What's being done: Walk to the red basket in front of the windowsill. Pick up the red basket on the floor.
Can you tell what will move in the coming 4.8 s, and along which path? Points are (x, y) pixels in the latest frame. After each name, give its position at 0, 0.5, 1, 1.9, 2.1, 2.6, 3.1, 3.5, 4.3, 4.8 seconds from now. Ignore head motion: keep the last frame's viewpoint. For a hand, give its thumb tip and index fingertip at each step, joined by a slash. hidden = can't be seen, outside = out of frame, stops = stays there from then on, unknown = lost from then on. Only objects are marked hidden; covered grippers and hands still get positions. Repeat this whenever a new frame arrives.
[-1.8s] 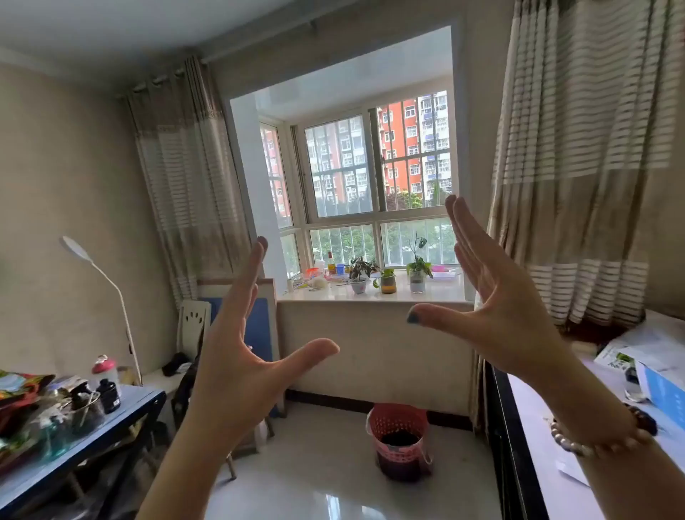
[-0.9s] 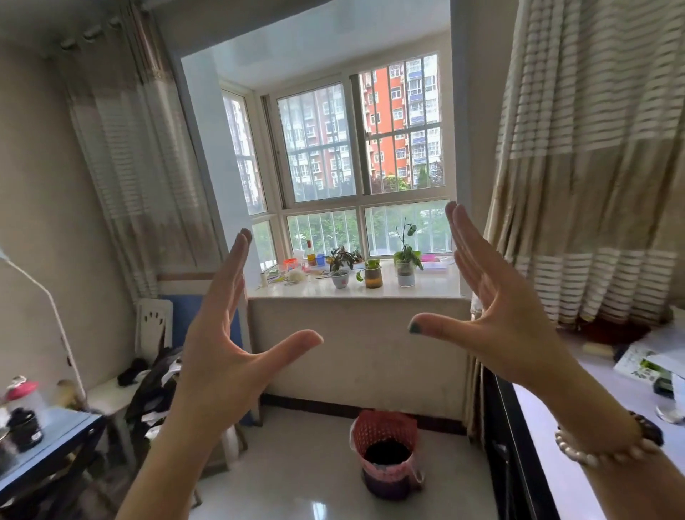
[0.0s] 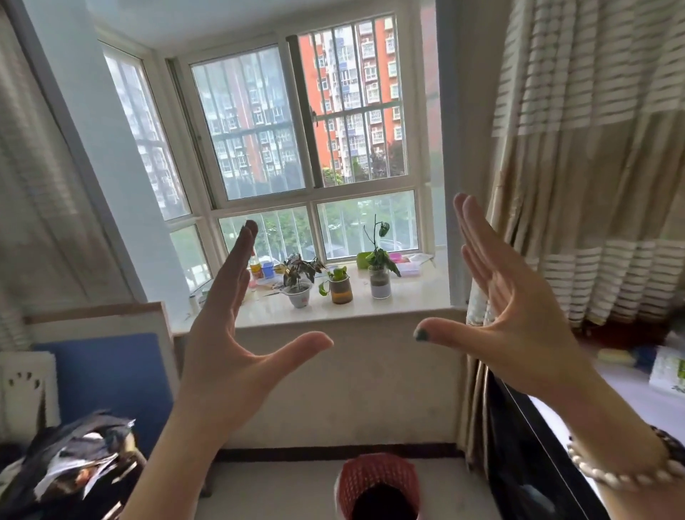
left hand: (329, 341)/(257, 223) (334, 248)/(297, 194) (334, 226)/(306, 189) (344, 274)/(323, 248) (346, 293)/(327, 270) (353, 334)/(338, 316) (357, 371)/(343, 353) (360, 393)/(347, 376) (364, 435)/(350, 416) (364, 452)/(349, 443)
right hand: (422, 339)/(462, 191) (376, 247)/(399, 180) (365, 221)/(381, 175) (361, 265)/(379, 235) (365, 284)/(382, 257) (371, 329)/(388, 307) (377, 364)/(395, 345) (381, 389)/(399, 372) (387, 432)/(406, 417) (393, 453)/(416, 445)

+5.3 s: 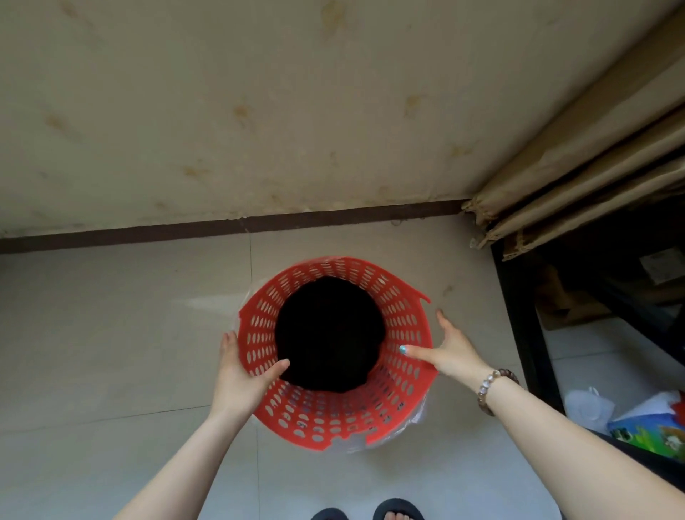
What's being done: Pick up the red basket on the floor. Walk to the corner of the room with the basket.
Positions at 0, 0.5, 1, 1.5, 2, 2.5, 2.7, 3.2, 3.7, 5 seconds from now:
left hand: (291, 360)/(241, 327) (262, 354)/(243, 327) (256, 359)/(248, 333) (170, 348)/(184, 292) unknown
right hand: (399, 351)/(440, 307) (423, 338)/(415, 325) (434, 333)/(418, 320) (494, 283)/(464, 282) outside unknown

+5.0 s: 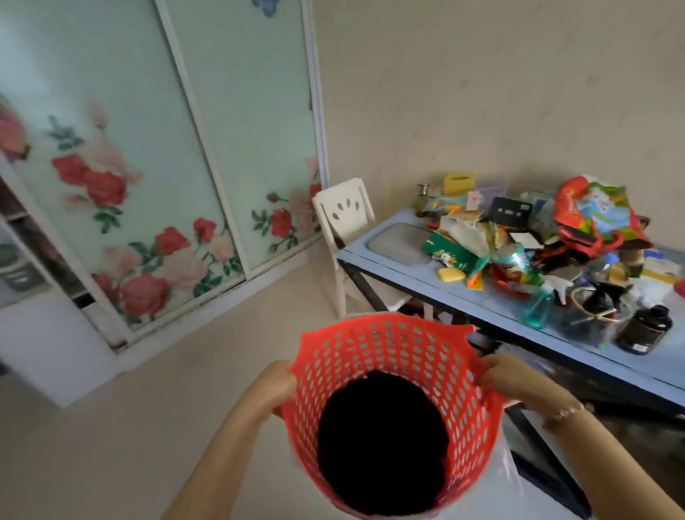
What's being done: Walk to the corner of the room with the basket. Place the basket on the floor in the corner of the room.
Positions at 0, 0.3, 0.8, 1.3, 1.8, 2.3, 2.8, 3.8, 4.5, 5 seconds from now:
left hand: (289, 394)/(307, 391) (254, 334)/(266, 332) (210, 291)/(226, 286) (179, 250)/(194, 251) (166, 225)/(182, 220) (193, 202)/(204, 203) (216, 183)/(226, 183) (269, 173)/(273, 172) (289, 194)/(291, 194) (298, 223)/(302, 216)
right hand: (481, 383)/(469, 386) (399, 319)/(389, 322) (335, 268)/(327, 272) (277, 242)/(275, 246) (255, 217)/(246, 215) (262, 203)/(257, 203) (277, 189)/(273, 190) (299, 182)/(299, 180) (316, 208)/(313, 204) (322, 236)/(320, 231)

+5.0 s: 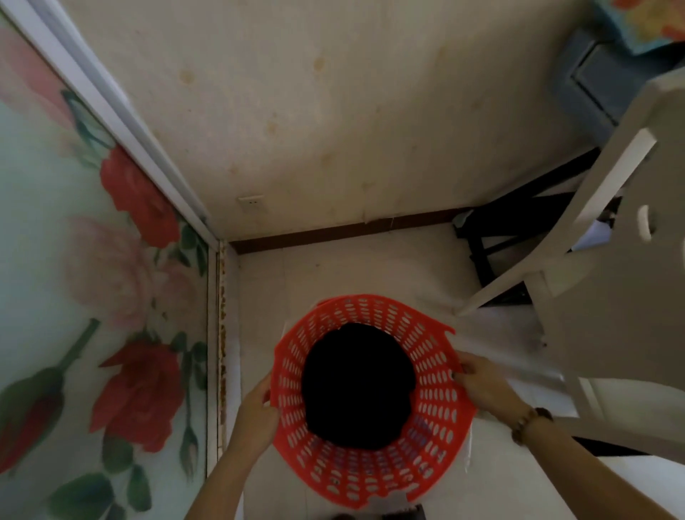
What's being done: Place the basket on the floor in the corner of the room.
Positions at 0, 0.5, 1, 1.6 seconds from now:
left hand: (298, 395)/(301, 368) (314, 392)/(318, 372) (316, 376)/(322, 374) (325, 393)/(297, 375)
right hand: (449, 371)/(435, 364) (431, 374)/(420, 366) (416, 364)/(411, 363) (406, 383)/(427, 359)

